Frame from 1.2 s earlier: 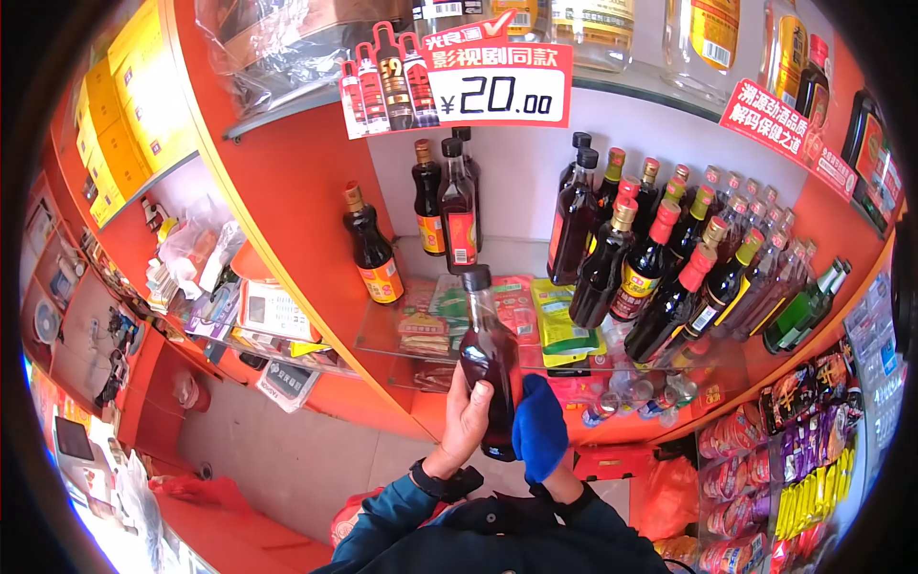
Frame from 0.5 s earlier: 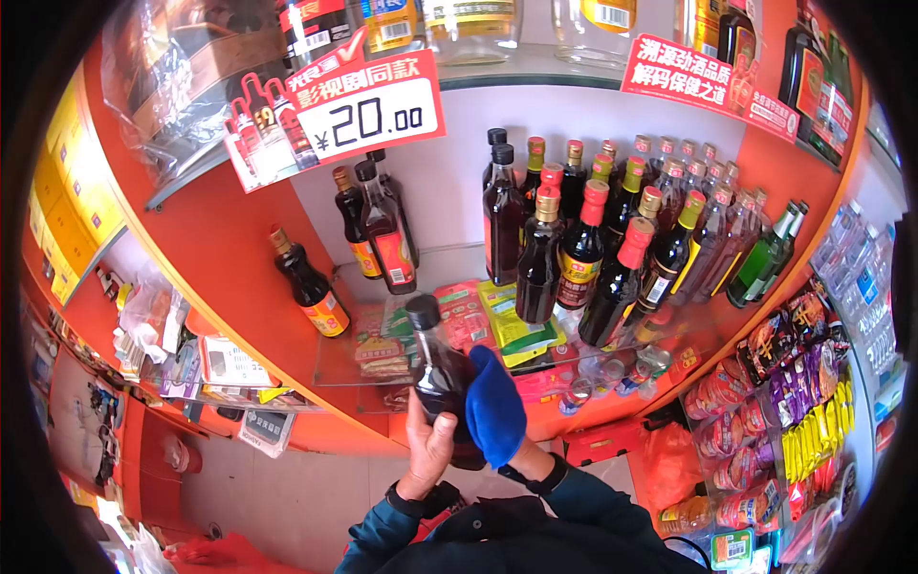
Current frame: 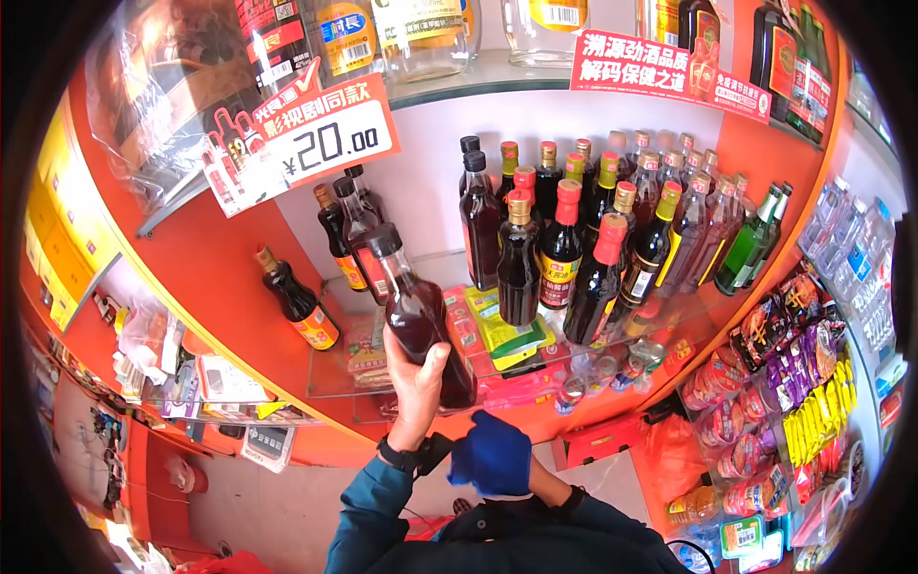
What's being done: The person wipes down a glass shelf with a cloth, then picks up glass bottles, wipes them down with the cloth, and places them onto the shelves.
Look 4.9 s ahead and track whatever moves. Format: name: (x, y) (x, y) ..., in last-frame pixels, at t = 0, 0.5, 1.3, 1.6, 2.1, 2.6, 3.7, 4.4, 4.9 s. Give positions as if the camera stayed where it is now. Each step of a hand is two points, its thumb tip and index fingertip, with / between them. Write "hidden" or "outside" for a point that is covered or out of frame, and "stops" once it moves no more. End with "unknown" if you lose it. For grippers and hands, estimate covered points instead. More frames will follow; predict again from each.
dark glass bottle with black cap: (422, 320) (459, 270) (471, 256) (469, 256) (471, 257) stops
dark glass bottle with black cap and red label: (363, 240) (363, 240) (363, 240) (363, 240) (363, 240) (366, 242) (368, 324) (450, 442) (464, 461)
blue cloth: (492, 455) (534, 463) (538, 457) (530, 457) (518, 459) (509, 460) (519, 451) (495, 405) (504, 419)
left hand: (446, 343)/(404, 307) (483, 284)/(439, 255) (497, 278)/(447, 248) (499, 279)/(450, 248) (501, 283)/(450, 248) (390, 274)/(346, 262) (397, 346)/(361, 320) (463, 462)/(441, 421) (461, 479)/(455, 438)
right hand: (470, 454)/(472, 445) (516, 473)/(516, 474) (521, 472)/(513, 467) (511, 473)/(501, 468) (502, 471)/(494, 465) (494, 475)/(484, 473) (499, 468)/(494, 454) (470, 415)/(451, 392) (470, 422)/(459, 399)

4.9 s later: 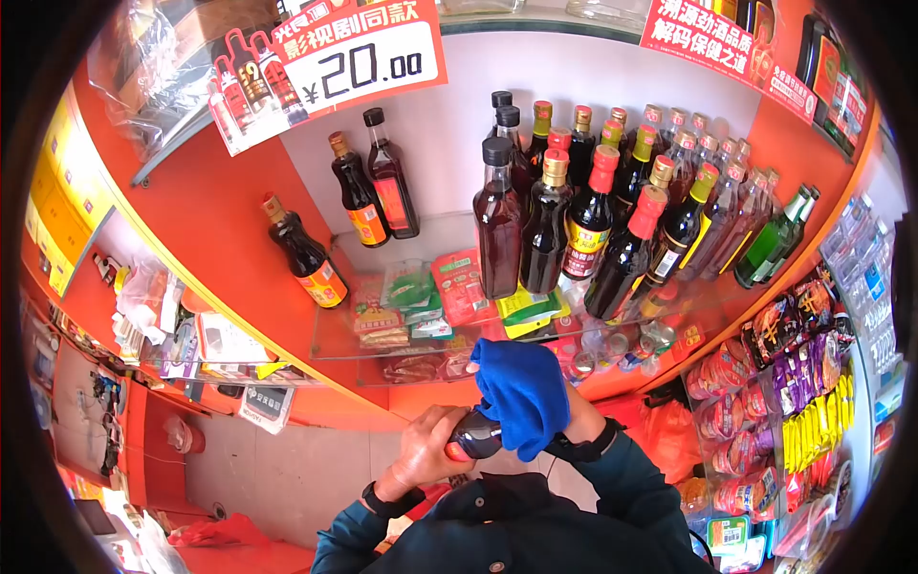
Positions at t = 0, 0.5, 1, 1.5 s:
dark glass bottle with black cap and red label: (475, 435) (450, 427) (461, 421) (452, 416)
blue cloth: (522, 393) (541, 373) (496, 398) (544, 368)
left hand: (468, 453)/(466, 410) (468, 445)/(451, 401) (474, 450)/(455, 405) (468, 445)/(446, 396)
right hand: (486, 394)/(476, 369) (642, 324)/(594, 307) (492, 429)/(491, 362) (569, 367)/(545, 332)

